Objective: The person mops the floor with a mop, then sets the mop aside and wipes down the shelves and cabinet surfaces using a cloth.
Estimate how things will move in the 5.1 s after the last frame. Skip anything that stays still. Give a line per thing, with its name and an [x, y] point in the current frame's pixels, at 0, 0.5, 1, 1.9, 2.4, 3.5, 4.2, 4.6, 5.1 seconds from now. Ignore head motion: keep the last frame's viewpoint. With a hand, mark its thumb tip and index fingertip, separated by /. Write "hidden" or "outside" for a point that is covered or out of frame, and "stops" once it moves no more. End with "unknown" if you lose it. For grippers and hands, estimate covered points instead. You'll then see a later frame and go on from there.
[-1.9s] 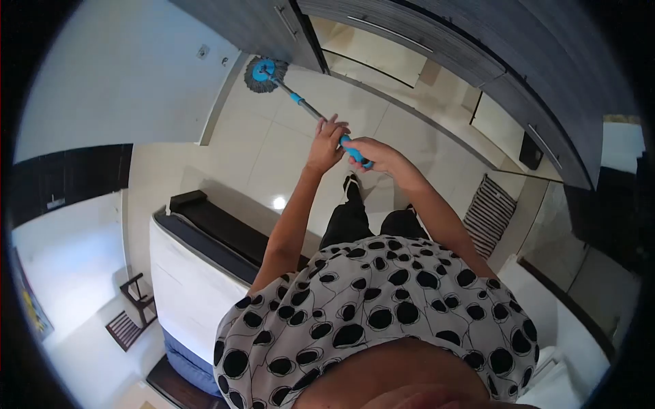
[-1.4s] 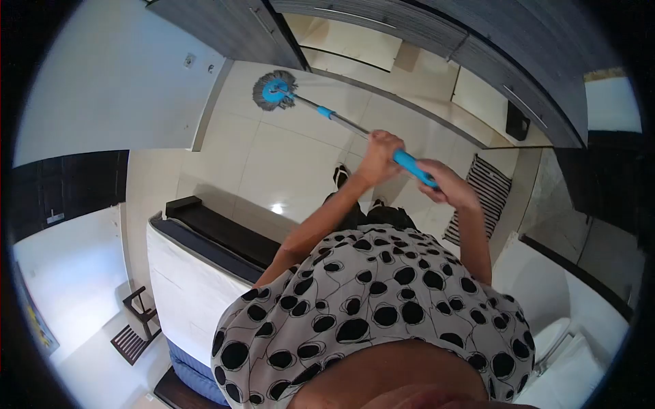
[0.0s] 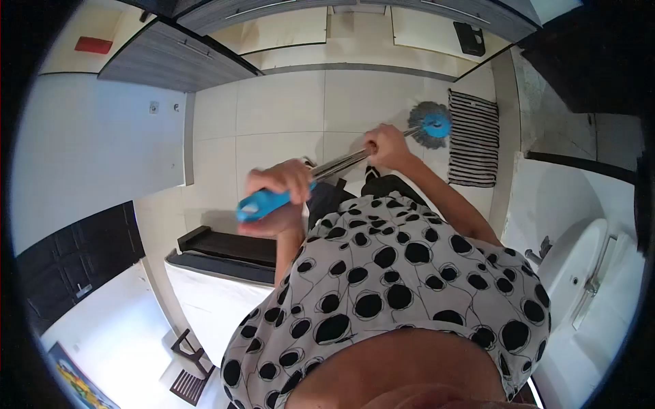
spin mop with blue and steel handle: [368, 151] [355, 130] [274, 141] [422, 130] [374, 133] [424, 162] [468, 206] [461, 209] [365, 207]
left hand: [234, 239]/[278, 192] [192, 257]/[226, 215] [211, 343]/[210, 308] [361, 149]/[369, 152] [216, 170]/[236, 166] [346, 91]/[357, 103] [440, 219]/[444, 217] [434, 220]/[442, 217] [220, 194]/[229, 194]
right hand: [366, 154]/[372, 148] [324, 149]/[328, 143] [245, 177]/[249, 170] [410, 134]/[410, 130] [329, 143]/[331, 139] [382, 154]/[385, 153] [450, 214]/[466, 201] [436, 221]/[457, 208] [314, 195]/[319, 193]

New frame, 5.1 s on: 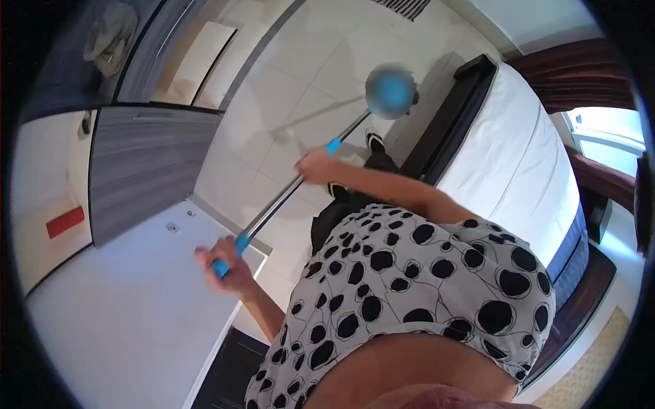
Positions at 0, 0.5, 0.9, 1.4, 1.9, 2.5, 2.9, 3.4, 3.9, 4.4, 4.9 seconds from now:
spin mop with blue and steel handle: [332, 146] [372, 127] [375, 127] [283, 162] [245, 177] [357, 154] [283, 197] [252, 226] [329, 119] [318, 126] [253, 212]
left hand: [202, 267]/[215, 259] [274, 203]/[282, 193] [284, 178]/[298, 176] [215, 341]/[222, 316] [218, 381]/[212, 347] [220, 221]/[246, 206] [179, 379]/[179, 356] outside/[239, 397] [220, 247]/[227, 234] [199, 277]/[217, 241] [244, 408]/[236, 392]
right hand: [307, 178]/[309, 172] [356, 147]/[356, 142] [370, 134]/[368, 131] [273, 200]/[274, 196] [239, 220]/[241, 214] [346, 166]/[348, 160] [267, 231]/[267, 228] [256, 266]/[256, 262] [317, 136]/[317, 133] [306, 145]/[305, 141] [251, 255]/[252, 248]

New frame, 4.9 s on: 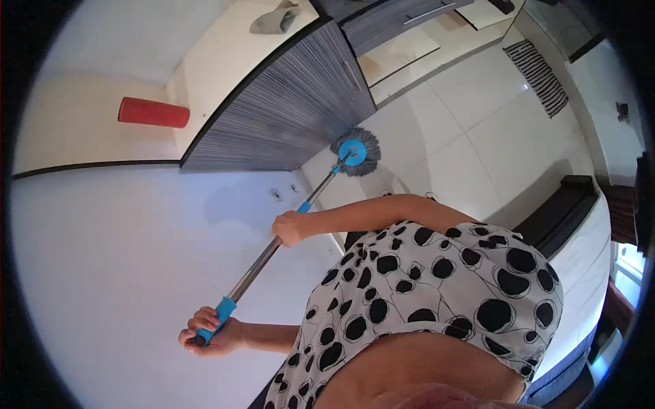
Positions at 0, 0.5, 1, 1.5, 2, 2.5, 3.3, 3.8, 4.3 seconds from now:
spin mop with blue and steel handle: [303, 209] [333, 188] [364, 165] [294, 193] [237, 188] [220, 172] [209, 189] stops
left hand: [185, 349]/[191, 330] [195, 296]/[209, 287] [239, 212]/[253, 205] [128, 261]/[141, 254] [121, 199]/[102, 224] [137, 162]/[116, 160] [145, 396]/outside [175, 402]/outside [165, 370]/[154, 386]
right hand: [281, 242]/[285, 238] [312, 211]/[311, 209] [351, 173]/[354, 169] [270, 210]/[272, 206] [227, 205]/[221, 182] [240, 160]/[225, 153] unknown

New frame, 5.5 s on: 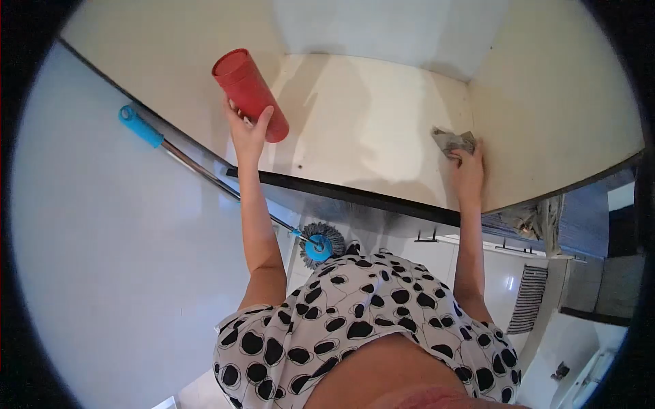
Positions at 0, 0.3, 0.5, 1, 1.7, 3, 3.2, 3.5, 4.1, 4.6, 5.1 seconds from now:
red cylindrical container: [251, 94] [253, 94] [251, 107] [242, 145] [284, 194] [248, 121] [252, 115] [250, 112] stops
small grey cloth: [454, 143] [451, 144] [384, 144] [308, 76] [290, 53] [393, 152] [416, 143] [414, 146] [412, 144] [320, 98] [326, 112]
left hand: [270, 110]/[232, 95] [276, 107]/[240, 89] [276, 121]/[242, 108] [274, 164]/[246, 150] [317, 208]/[295, 190] [274, 135]/[239, 122] [275, 129]/[244, 117] [272, 124]/[241, 114] [260, 134]/[226, 122] [135, 51]/[106, 49] [253, 138]/[214, 120]
right hand: [461, 157]/[459, 148] [448, 157]/[443, 144] [389, 165]/[372, 153] [311, 81]/[303, 76] [299, 54]/[287, 53] [400, 169]/[389, 160] [419, 157]/[412, 148] [414, 163]/[407, 150] [415, 160]/[408, 148] [325, 107]/[313, 105] [337, 121]/[324, 120]

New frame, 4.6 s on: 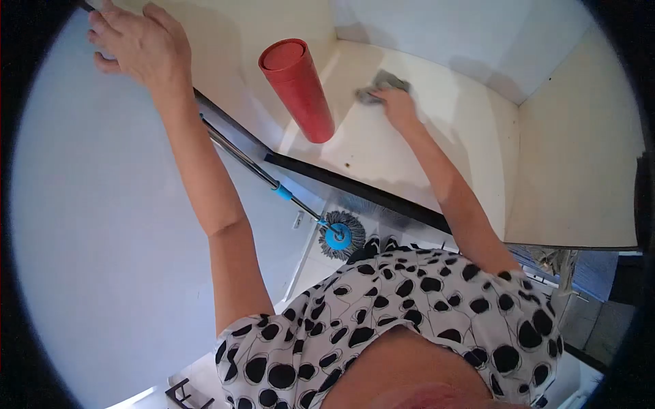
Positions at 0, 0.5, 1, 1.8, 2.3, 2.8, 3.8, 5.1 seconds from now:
small grey cloth: [382, 88] [388, 106] [335, 52] [416, 69] [496, 104] [497, 165] [470, 124] [441, 74]
left hand: outside [314, 136]/[261, 101] [412, 195]/[416, 183] [406, 199]/[410, 194] [401, 191]/[404, 189] [401, 190]/[402, 191] [404, 198]/[407, 198] [411, 201]/[417, 200]
right hand: [386, 100]/[373, 94] [399, 120]/[385, 115] [342, 61]/[328, 58] [413, 79]/[404, 71] [495, 111]/[491, 106] [489, 176]/[489, 168] [465, 138]/[459, 129] [438, 85]/[430, 78]

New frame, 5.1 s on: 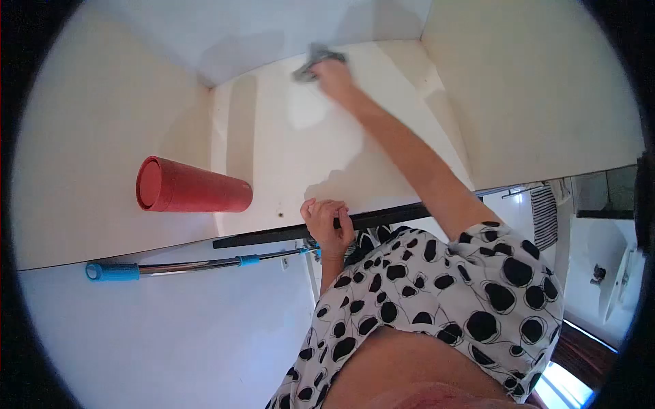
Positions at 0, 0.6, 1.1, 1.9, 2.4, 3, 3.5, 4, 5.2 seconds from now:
small grey cloth: [318, 62] [421, 127] [357, 187] [395, 106] [405, 114] [359, 71] [304, 154] [330, 147] [460, 201]
left hand: [338, 209]/[342, 206] [332, 207]/[335, 207] [316, 233]/[316, 228] [320, 205]/[321, 201] [328, 211]/[329, 209] [349, 215]/[348, 212] [319, 225]/[319, 222] [319, 229]/[321, 228] [380, 218]/[382, 212]
right hand: [322, 74]/[311, 72] [418, 146]/[413, 132] [366, 213]/[352, 203] [396, 119]/[389, 113] [408, 123]/[399, 113] [358, 83]/[347, 78] [309, 173]/[296, 168] [328, 168]/[322, 159] [466, 204]/[469, 195]

